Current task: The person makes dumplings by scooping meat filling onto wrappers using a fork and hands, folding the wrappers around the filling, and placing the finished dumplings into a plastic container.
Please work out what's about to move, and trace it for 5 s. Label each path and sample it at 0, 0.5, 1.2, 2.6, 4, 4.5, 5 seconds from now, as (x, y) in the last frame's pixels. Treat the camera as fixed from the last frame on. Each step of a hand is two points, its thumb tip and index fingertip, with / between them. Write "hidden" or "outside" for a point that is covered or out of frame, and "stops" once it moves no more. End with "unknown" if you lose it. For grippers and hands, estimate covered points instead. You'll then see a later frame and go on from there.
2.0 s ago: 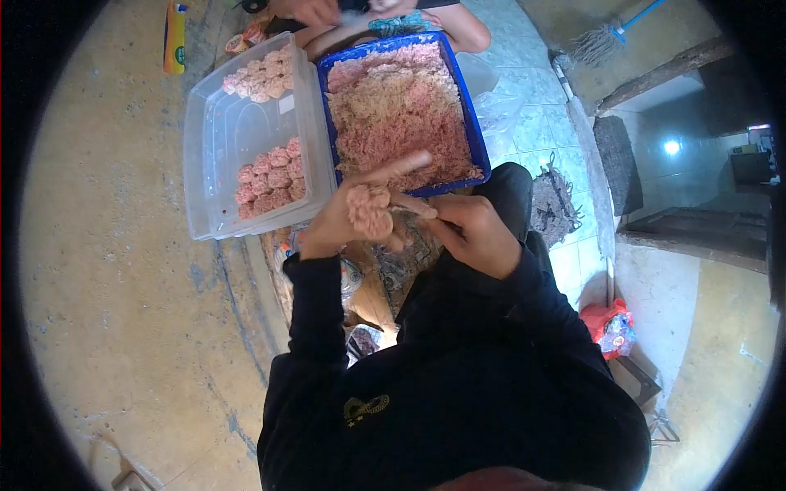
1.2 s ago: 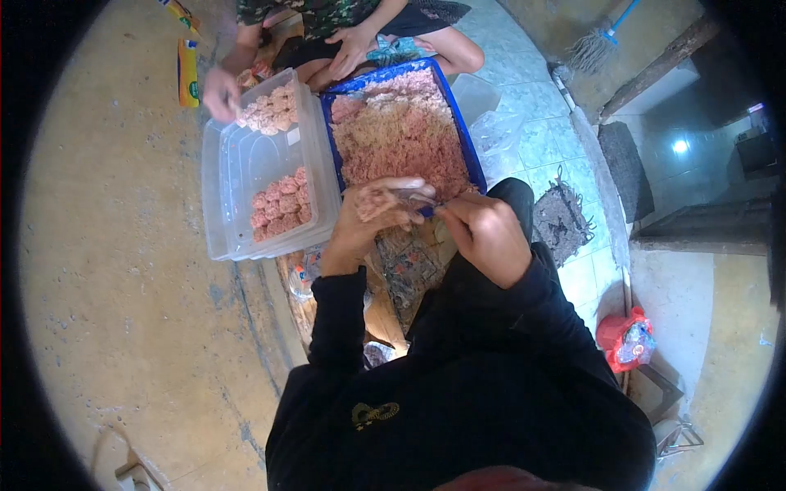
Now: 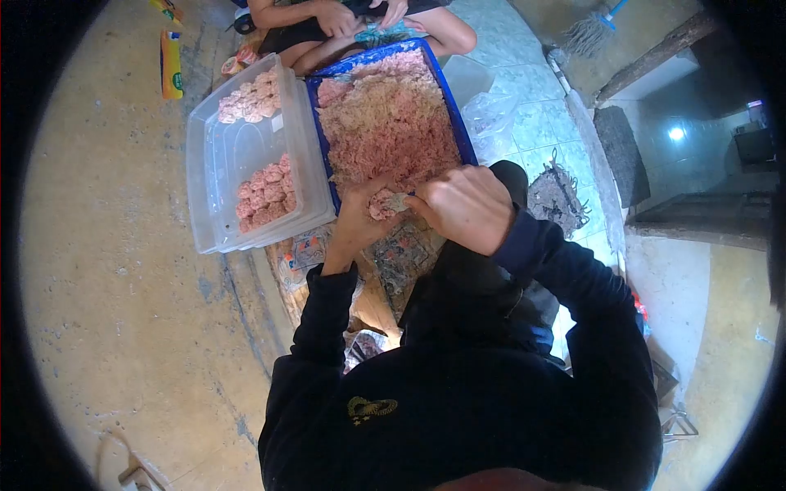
metal fork: (409, 200) (413, 196) (423, 201) (430, 208) (451, 202) (451, 207) (478, 194)
meat-filled dumpling: (384, 205) (389, 203) (394, 200) (412, 224) (404, 210) (408, 211) (390, 201)
left hand: (404, 215)/(396, 193) (415, 215)/(411, 189) (436, 225)/(427, 191) (443, 248)/(437, 216) (449, 223)/(430, 199) (447, 229)/(431, 204) (443, 221)/(428, 180)
right hand: (412, 205)/(440, 206) (429, 203)/(454, 208) (443, 211)/(454, 208) (454, 209)/(468, 207) (468, 214)/(481, 220) (470, 218)/(480, 224) (495, 203)/(493, 215)

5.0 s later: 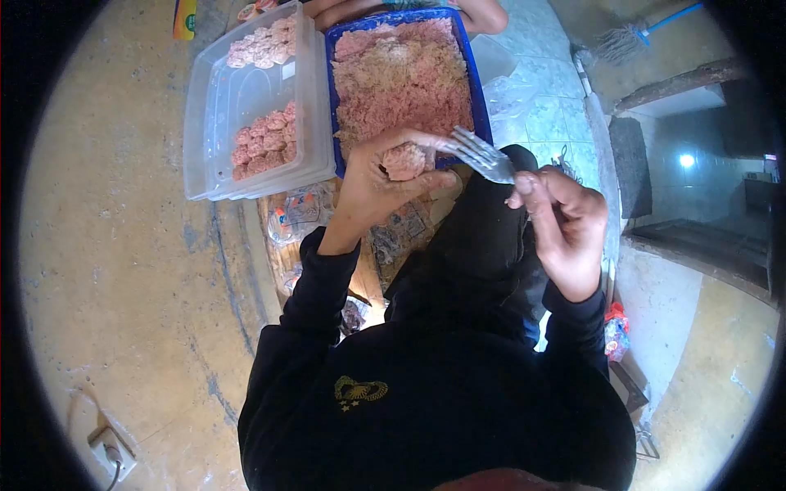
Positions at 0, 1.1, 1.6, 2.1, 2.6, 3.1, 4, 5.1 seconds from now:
metal fork: (501, 168) (515, 205) (513, 210) (517, 212) (508, 217) (475, 106) (430, 137) (418, 151)
meat-filled dumpling: (403, 161) (220, 170) (221, 177) stops
round dumpling wrapper: hidden (444, 187) (444, 187) (444, 187) (434, 182) (387, 188) (353, 178) (407, 132)
left hand: (456, 192)/(446, 146) (219, 181)/(225, 161) (224, 189)/(228, 175) (428, 216)/(430, 199) (425, 197)/(427, 184) (375, 191)/(381, 182) (351, 194)/(351, 186) (382, 132)/(388, 123)
right hand: (518, 181)/(513, 194) (526, 215)/(527, 222) (518, 219)/(525, 227) (525, 223)/(530, 228) (519, 223)/(519, 224) (447, 119)/(460, 117) (422, 142)/(432, 137) (432, 174)/(421, 149)

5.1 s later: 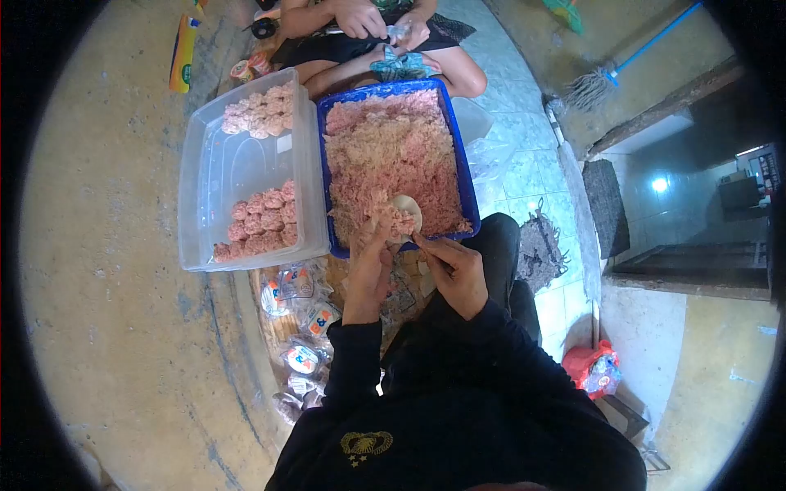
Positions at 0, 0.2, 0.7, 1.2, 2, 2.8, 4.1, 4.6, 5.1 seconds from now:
metal fork: (415, 237) (420, 239) (435, 226) (478, 241) hidden (425, 234) (422, 236) (426, 256) (419, 233)
round dumpling wrapper: (403, 217) (400, 220) (390, 228) (370, 219) (362, 253) (399, 236) (385, 248) (392, 258) (382, 232)
left hand: (381, 219)/(384, 207) (382, 214)/(379, 200) (375, 214)/(376, 204) (350, 209)/(357, 200) (346, 244)/(355, 232) (377, 247)/(385, 226) (371, 242)/(387, 226) (389, 251)/(398, 234) (372, 225)/(379, 202)
right hand: (428, 257)/(418, 235) (429, 259)/(421, 242) (450, 243)/(448, 235) (495, 258)/(492, 250) (435, 190)/(442, 190) (433, 238)/(439, 240) (429, 234)/(442, 235) (435, 256)/(446, 249) (422, 244)/(431, 246)

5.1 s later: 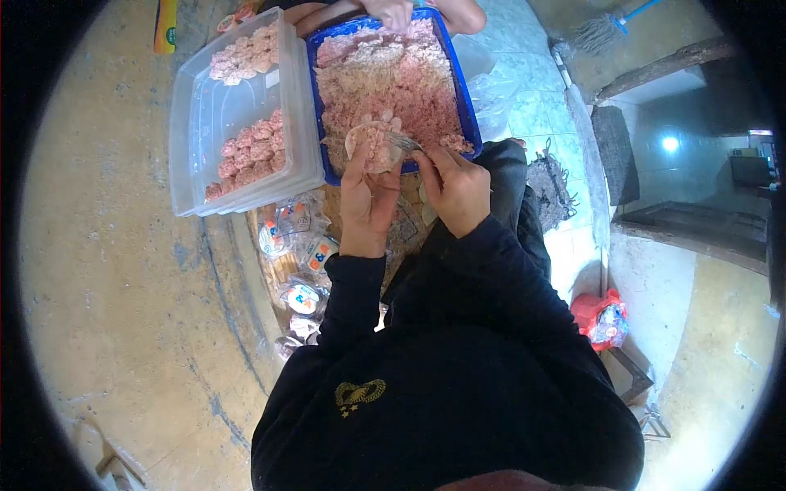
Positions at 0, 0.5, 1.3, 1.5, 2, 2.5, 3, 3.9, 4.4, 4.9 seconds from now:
metal fork: (413, 146) (487, 150) (399, 151) (402, 163) (406, 158) (408, 166) (404, 165) (391, 178) (406, 153) (398, 156)
round dumpling wrapper: (373, 147) (367, 151) (373, 149) (371, 165) (374, 163) (365, 166) (358, 158) (347, 160) (371, 152) (372, 156)
left hand: (362, 139)/(370, 118) (362, 145)/(365, 131) (356, 136)/(377, 115) (383, 183)/(367, 138) (416, 183)/(417, 155) (405, 184)/(418, 136) (415, 166)/(380, 117) (393, 190)/(397, 133) (402, 165)/(392, 148) (401, 169)/(388, 155)
right hand: (416, 157)/(427, 160) (493, 159)/(503, 175) (408, 156)/(419, 156) (410, 173)/(423, 174) (420, 168)/(419, 170) (424, 174)/(423, 167) (420, 175)/(425, 176) (401, 192)/(401, 189) (426, 162)/(426, 155) (411, 162)/(429, 167)

